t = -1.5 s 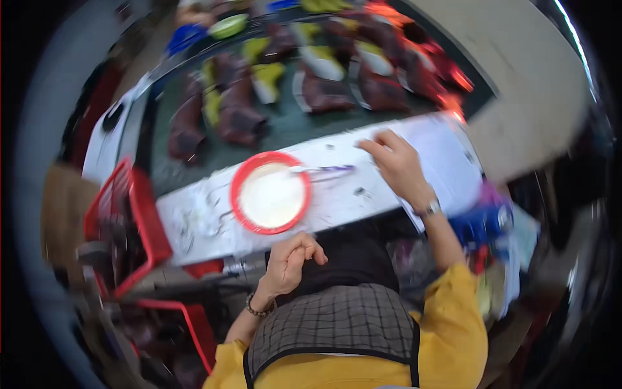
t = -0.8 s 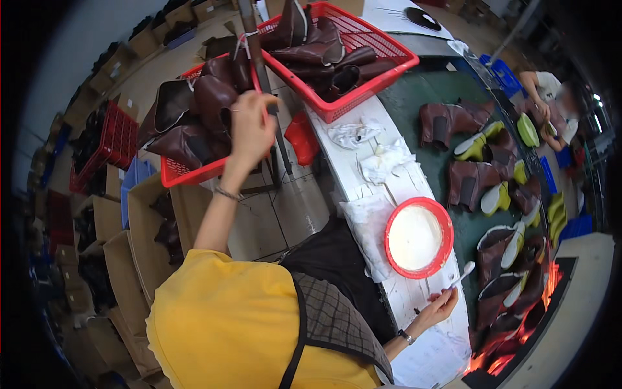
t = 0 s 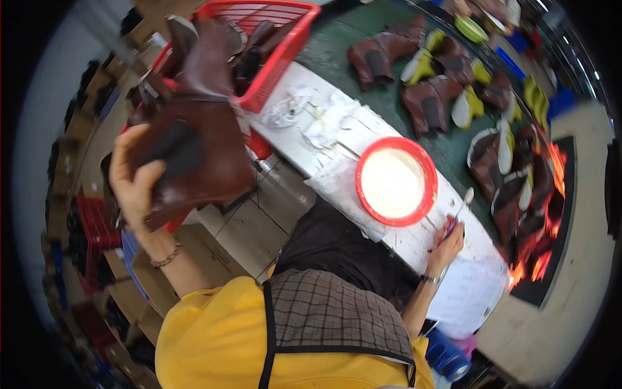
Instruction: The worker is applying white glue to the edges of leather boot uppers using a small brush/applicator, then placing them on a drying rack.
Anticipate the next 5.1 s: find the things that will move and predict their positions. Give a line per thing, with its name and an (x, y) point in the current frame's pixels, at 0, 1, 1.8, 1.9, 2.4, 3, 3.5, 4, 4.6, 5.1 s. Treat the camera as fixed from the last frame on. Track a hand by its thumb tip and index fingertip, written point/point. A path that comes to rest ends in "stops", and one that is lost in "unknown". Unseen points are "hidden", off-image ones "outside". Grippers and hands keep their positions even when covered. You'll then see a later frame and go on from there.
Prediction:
white and purple glue toothbrush: (459, 213) (441, 200) (426, 188) (423, 194) (428, 199) (438, 174) (425, 199) (418, 194) (429, 173) (427, 157)
brown leather boot upper: (194, 141) (316, 123) (348, 130) (335, 119) (337, 120) (363, 144) (382, 121) (367, 105) (320, 130) (353, 183)
left hand: (155, 164)/(144, 125) (326, 106)/(327, 103) (356, 114)/(358, 103) (349, 106)/(349, 92) (317, 152)/(324, 98) (323, 170)/(319, 121) (359, 149)/(318, 106) (322, 121)/(325, 85) (270, 121)/(274, 110) (305, 168)/(326, 139)
right hand: (462, 222)/(448, 217) (442, 210)/(446, 205) (424, 201)/(428, 190) (427, 201)/(428, 194) (430, 208)/(433, 203) (434, 183)/(438, 176) (421, 207)/(431, 199) (421, 202)/(423, 201) (427, 181)/(431, 175) (431, 169)/(436, 160)

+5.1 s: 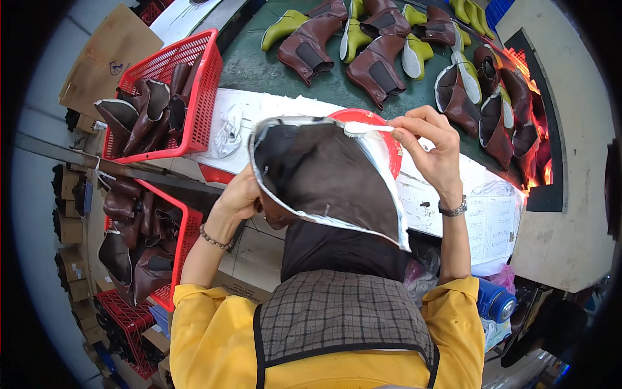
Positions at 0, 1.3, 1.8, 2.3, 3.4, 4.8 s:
white and purple glue toothbrush: (381, 128) (353, 81) (333, 120) (433, 132) (440, 153) (386, 146)
brown leather boot upper: (326, 180) (323, 160) (337, 172) (264, 103) (279, 12) (273, 20)
left hand: (271, 189)/(281, 150) (281, 187)/(291, 170) (300, 195)/(319, 164) (246, 148)/(244, 132) (280, 29)/(283, 15) (290, 171)/(299, 153)
right hand: (393, 135)/(395, 124) (349, 130)/(366, 103) (345, 125)/(348, 117) (424, 145)/(423, 149) (432, 162)/(429, 168) (396, 154)/(393, 141)

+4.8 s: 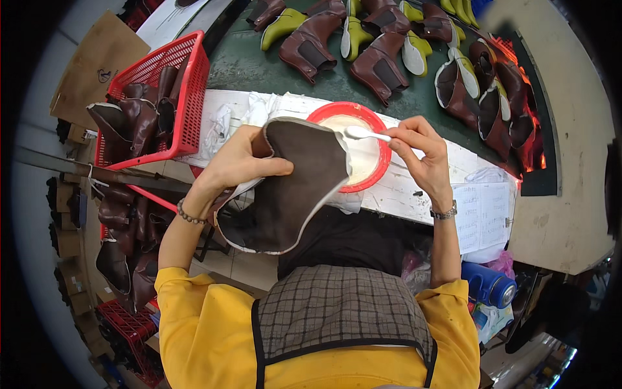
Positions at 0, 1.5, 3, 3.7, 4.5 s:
white and purple glue toothbrush: (381, 137) (371, 138) (352, 129) (320, 124) (413, 140)
brown leather boot upper: (284, 185) (264, 120) (262, 167) (308, 187) (227, 100)
left hand: (286, 166)/(294, 147) (251, 168)/(234, 121) (211, 211)/(236, 178) (238, 219)/(279, 195) (205, 134)/(232, 109)
right hand: (391, 145)/(388, 132) (379, 146)/(381, 138) (364, 136)/(365, 124) (340, 124)/(333, 112) (413, 138)/(409, 139)

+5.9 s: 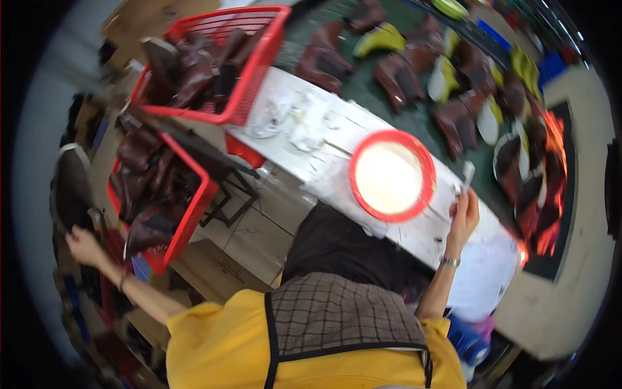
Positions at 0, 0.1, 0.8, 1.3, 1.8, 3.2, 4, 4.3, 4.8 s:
white and purple glue toothbrush: (464, 189) (455, 194) (423, 191) (414, 176) (410, 192) (424, 184) (421, 183) (423, 170) (417, 158)
brown leather boot upper: (76, 194) (80, 181) (309, 140) (331, 194) (341, 152) (381, 129) (326, 151) (323, 156) (344, 190)
left hand: (75, 222)/(76, 225) (78, 207)/(79, 205) (325, 123)/(322, 100) (347, 179)/(353, 162) (345, 120)/(344, 104) (336, 177)/(318, 134) (259, 186)/(274, 123) (236, 189)/(268, 136) (268, 201)/(316, 166)
right hand: (461, 193)/(458, 189) (454, 193)/(455, 187) (431, 201)/(434, 196) (425, 186)/(427, 176) (414, 198)/(417, 189) (427, 193)/(436, 184) (429, 185)/(432, 180) (432, 181)/(436, 174) (432, 165)/(434, 157)

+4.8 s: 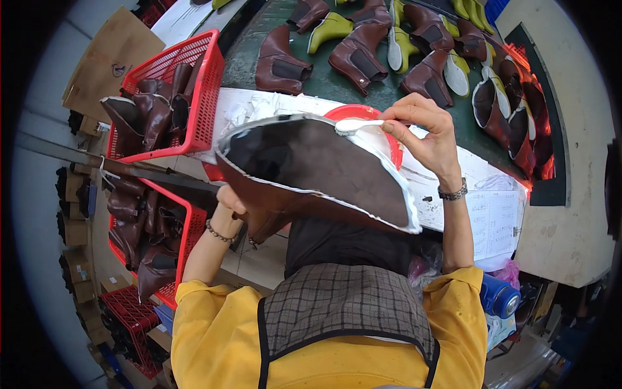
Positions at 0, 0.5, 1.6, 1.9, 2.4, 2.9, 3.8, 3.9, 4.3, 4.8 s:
white and purple glue toothbrush: (369, 124) (331, 123) (428, 137) (429, 141) (430, 146) (430, 151) (430, 143) (431, 141) (428, 137) (418, 133)
brown leather boot upper: (306, 177) (340, 192) (237, 42) (269, 24) (250, 12) (273, 24) (263, 19) stops
brown leather boot upper: (155, 117) (155, 117) (155, 117) (155, 117) (155, 117) (155, 117) (155, 117) (155, 117) (152, 117) (133, 81)
left hand: (243, 209)/(282, 164) (272, 215)/(316, 186) (231, 66)/(242, 54) (261, 40)/(264, 37) (250, 22)/(246, 17) (296, 17)/outside (269, 40)/(271, 33) (268, 37)/(272, 27) (168, 80)/(152, 80) (132, 77)/(117, 82)
right hand: (386, 125)/(386, 118) (357, 123)/(354, 111) (426, 146)/(422, 146) (426, 149)/(422, 149) (427, 154)/(423, 152) (425, 158)/(423, 158) (426, 150)/(422, 150) (428, 148)/(424, 148) (427, 144)/(423, 143) (421, 143)/(418, 139)

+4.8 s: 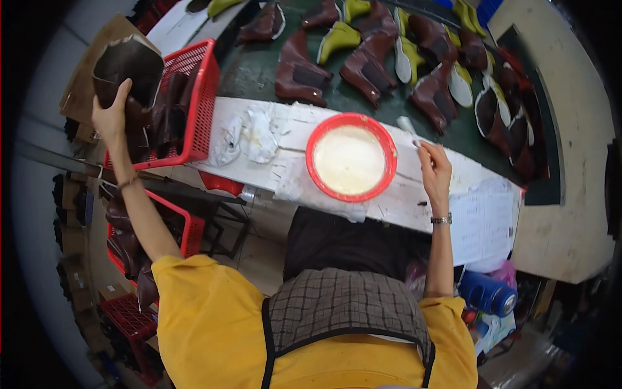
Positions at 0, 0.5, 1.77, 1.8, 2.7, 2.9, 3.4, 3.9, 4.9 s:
white and purple glue toothbrush: (417, 140) (387, 161) (379, 161) (380, 162) (378, 150) (375, 128) (368, 159) (363, 172) (354, 133)
brown leather boot upper: (131, 88) (254, 153) (260, 129) (259, 128) (274, 131) (305, 155) (295, 111) (297, 103) (286, 178)
left hand: (131, 84)/(115, 89) (263, 151)/(248, 132) (264, 134)/(247, 105) (267, 141)/(245, 106) (260, 189)/(233, 129) (278, 218)/(256, 150) (292, 171)/(244, 144) (287, 155)/(279, 131) (215, 204)/(243, 184)
right hand: (420, 150)/(417, 146) (394, 165)/(395, 163) (388, 162)/(389, 157) (388, 162)/(390, 157) (387, 155)/(388, 148) (383, 137)/(384, 131) (373, 165)/(378, 152) (371, 176)/(371, 170) (368, 137)/(371, 127)

